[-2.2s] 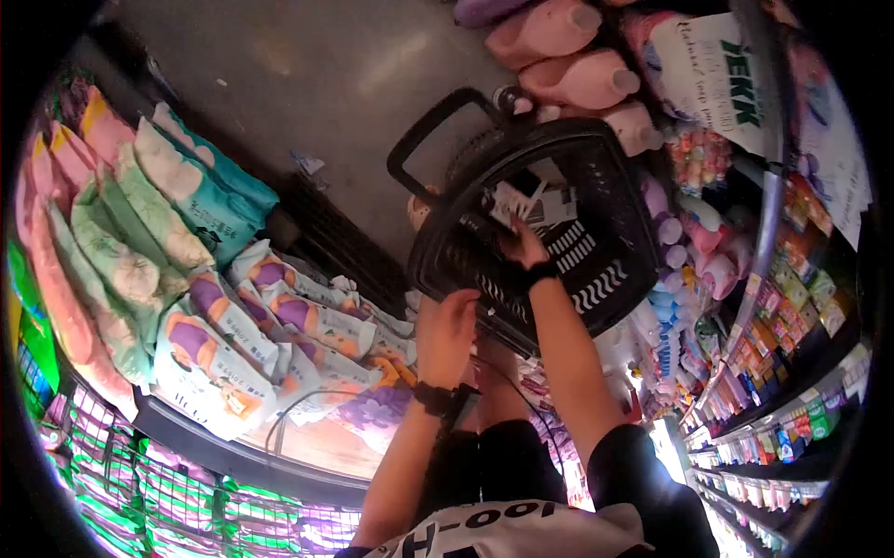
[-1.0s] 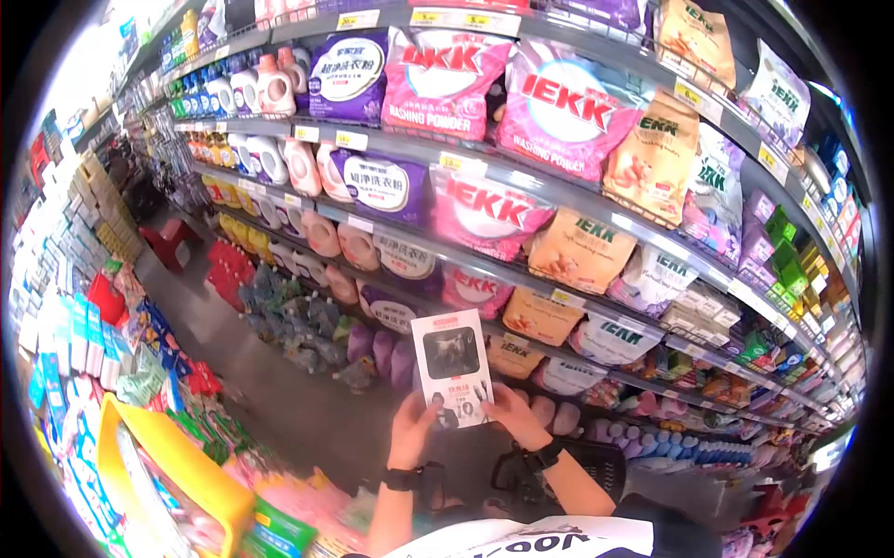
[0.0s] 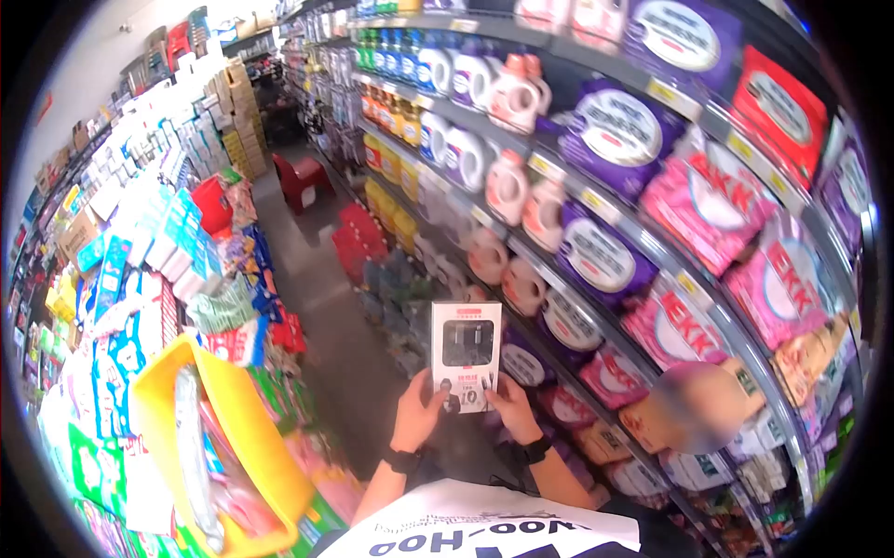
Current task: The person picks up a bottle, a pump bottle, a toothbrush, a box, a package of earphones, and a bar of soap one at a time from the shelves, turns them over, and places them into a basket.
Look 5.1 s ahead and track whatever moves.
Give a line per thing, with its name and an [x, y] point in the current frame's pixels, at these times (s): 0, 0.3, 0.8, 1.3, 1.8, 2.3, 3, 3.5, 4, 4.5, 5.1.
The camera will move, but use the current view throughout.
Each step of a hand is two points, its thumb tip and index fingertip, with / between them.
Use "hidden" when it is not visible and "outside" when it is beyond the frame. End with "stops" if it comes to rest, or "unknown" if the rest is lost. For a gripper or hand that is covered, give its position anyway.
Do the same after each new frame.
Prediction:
white cable box with red logo: [465, 356] [354, 284] [299, 219] [294, 180] [265, 127] [276, 99] [307, 76] [316, 53] [313, 35] [315, 26] [316, 27]
left hand: [442, 387]/[430, 370] [343, 315]/[335, 305] [295, 239]/[289, 238] [288, 201]/[286, 197] [261, 142]/[262, 143] [268, 108]/[270, 108] [298, 83]/[304, 82] [307, 59]/[313, 56] [307, 42]/[312, 39] [310, 31]/[316, 30] [310, 32]/[316, 32]
right hand: [484, 388]/[485, 368] [380, 314]/[381, 300] [319, 235]/[322, 228] [307, 191]/[313, 187] [277, 137]/[282, 134] [284, 113]/[289, 110] [306, 86]/[315, 85] [312, 63]/[321, 59] [313, 44]/[321, 40] [314, 32]/[323, 30] [314, 33]/[323, 31]

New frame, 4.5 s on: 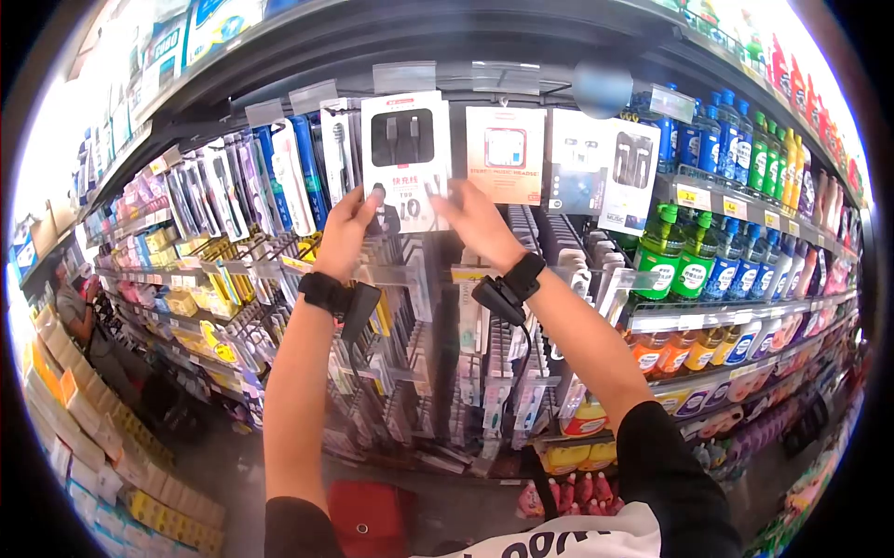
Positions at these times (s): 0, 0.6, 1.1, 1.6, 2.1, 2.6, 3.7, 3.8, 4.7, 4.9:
white cable box with red logo: [404, 163] [404, 170] [406, 157] [417, 158] [416, 158] [425, 158] hidden hidden hidden hidden
left hand: [376, 192]/[379, 186] [372, 196]/[372, 192] [373, 186]/[372, 173] [382, 188]/[384, 177] [389, 185]/[381, 170] [396, 200]/[364, 175] [793, 445]/[795, 439] [800, 427]/[801, 423] [842, 396]/[842, 395] [839, 397]/[838, 396]
right hand: [432, 197]/[448, 182] [430, 200]/[447, 188] [435, 191]/[446, 179] [445, 189]/[454, 183] [455, 194]/[462, 171] [634, 381]/[633, 339] [791, 495]/[790, 492] [802, 477]/[801, 474] unknown

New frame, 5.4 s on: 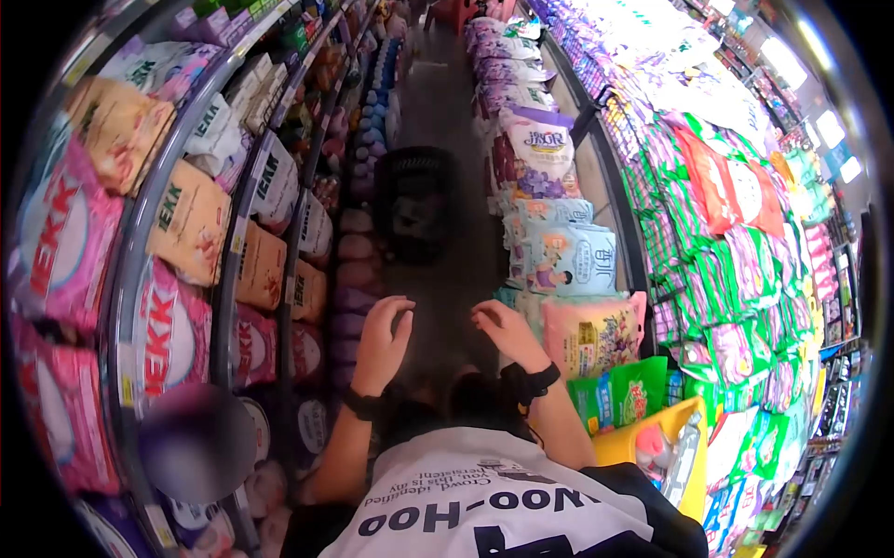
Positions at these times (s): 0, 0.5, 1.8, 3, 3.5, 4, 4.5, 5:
grey and white earphone box: hidden hidden [341, 138] outside outside hidden hidden hidden
left hand: [409, 313]/[409, 304] [403, 220]/[404, 223] [341, 154]/[332, 165] outside outside unknown
right hand: [479, 315]/[477, 306] [444, 207]/[446, 206] [365, 121]/[356, 132] outside outside unknown

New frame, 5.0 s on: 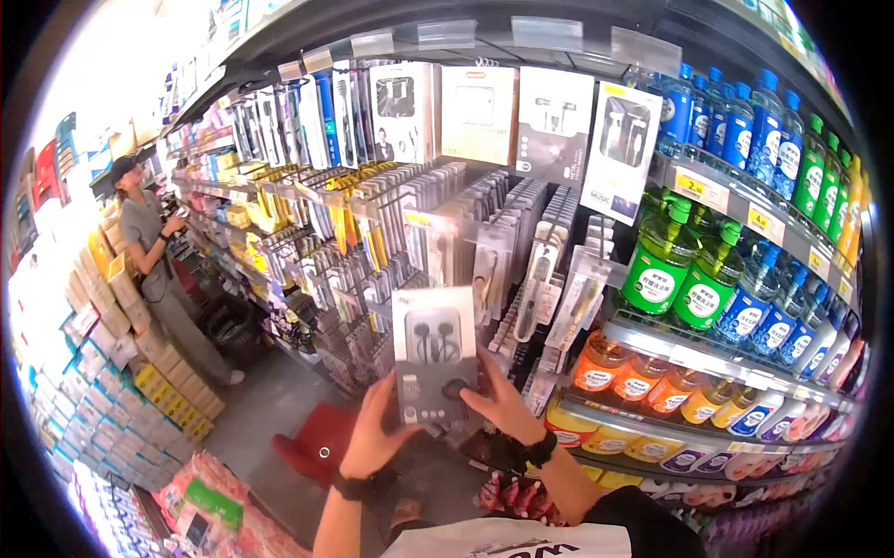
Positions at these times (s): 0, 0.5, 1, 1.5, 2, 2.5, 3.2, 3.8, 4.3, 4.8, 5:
grey and white earphone box: [436, 357] [387, 189] [540, 200] [546, 135] [540, 128] [547, 127] [592, 140] hidden hidden hidden hidden
left hand: [417, 424]/[396, 370] [365, 261]/[355, 204] [484, 253]/[492, 181] [507, 200]/[499, 126] [498, 192]/[493, 113] [512, 171]/[513, 112] [588, 553]/[609, 547] [576, 545]/[572, 541] [687, 535]/[680, 533] unknown
right hand: [463, 392]/[472, 349] [399, 240]/[439, 189] [547, 252]/[591, 215] [573, 180]/[600, 138] [566, 168]/[595, 132] [568, 154]/[596, 133] [555, 538]/[568, 531] outside unknown

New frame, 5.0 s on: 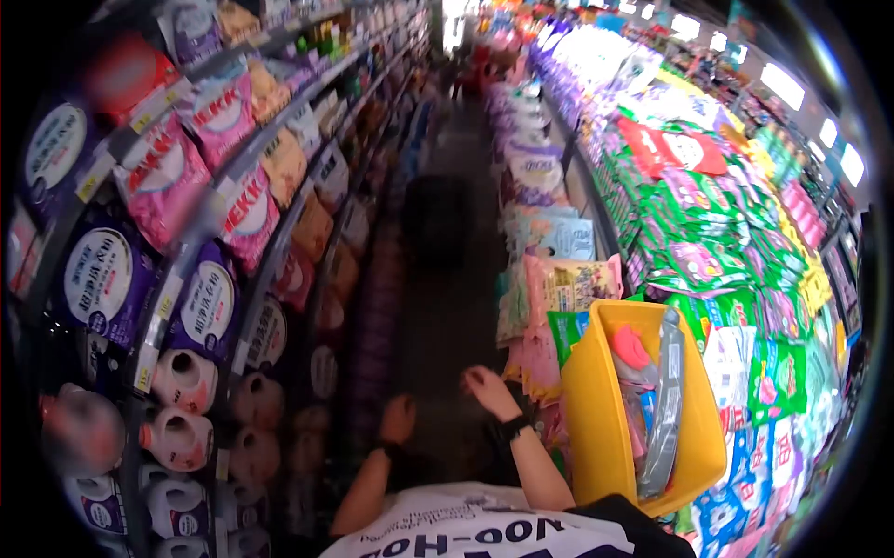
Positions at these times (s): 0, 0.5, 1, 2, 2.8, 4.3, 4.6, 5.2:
white earphone box with yellow label: hidden hidden hidden hidden [400, 129] outside hidden hidden
left hand: [410, 401]/[408, 396] [421, 266]/[420, 266] [423, 216]/[424, 220] [438, 237]/[438, 243] [400, 154]/[397, 159] outside outside unknown
right hand: [466, 374]/[464, 371] [454, 252]/[452, 256] [458, 217]/[460, 220] [443, 247]/[447, 243] [418, 139]/[413, 151] outside outside unknown

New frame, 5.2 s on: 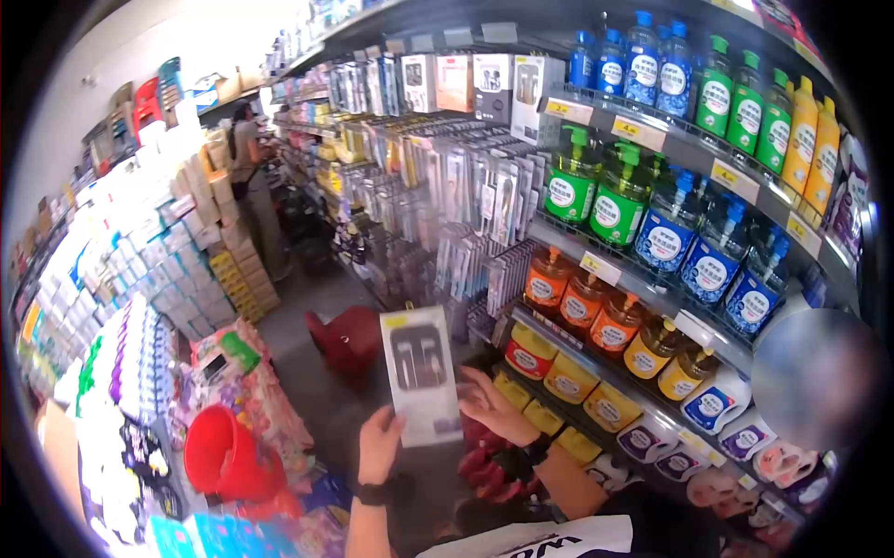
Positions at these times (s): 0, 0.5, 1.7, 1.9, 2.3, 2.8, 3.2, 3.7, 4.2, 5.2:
white earphone box with yellow label: [420, 375] [419, 176] [465, 86] [465, 86] [463, 86] [462, 86] [484, 87] [469, 85] hidden hidden
left hand: [402, 414]/[401, 405] [414, 226]/[419, 226] [469, 119]/[480, 94] [469, 120]/[481, 97] [467, 121]/[478, 96] [467, 120]/[474, 93] [493, 118]/[498, 91] [454, 212]/[474, 202] [534, 435]/[511, 442] unknown
right hand: [462, 402]/[460, 367] [447, 252]/[467, 225] [493, 133]/[513, 110] [494, 133]/[512, 109] [492, 131]/[509, 109] [492, 131]/[507, 106] [510, 131]/[523, 109] [493, 334]/[513, 328] outside unknown

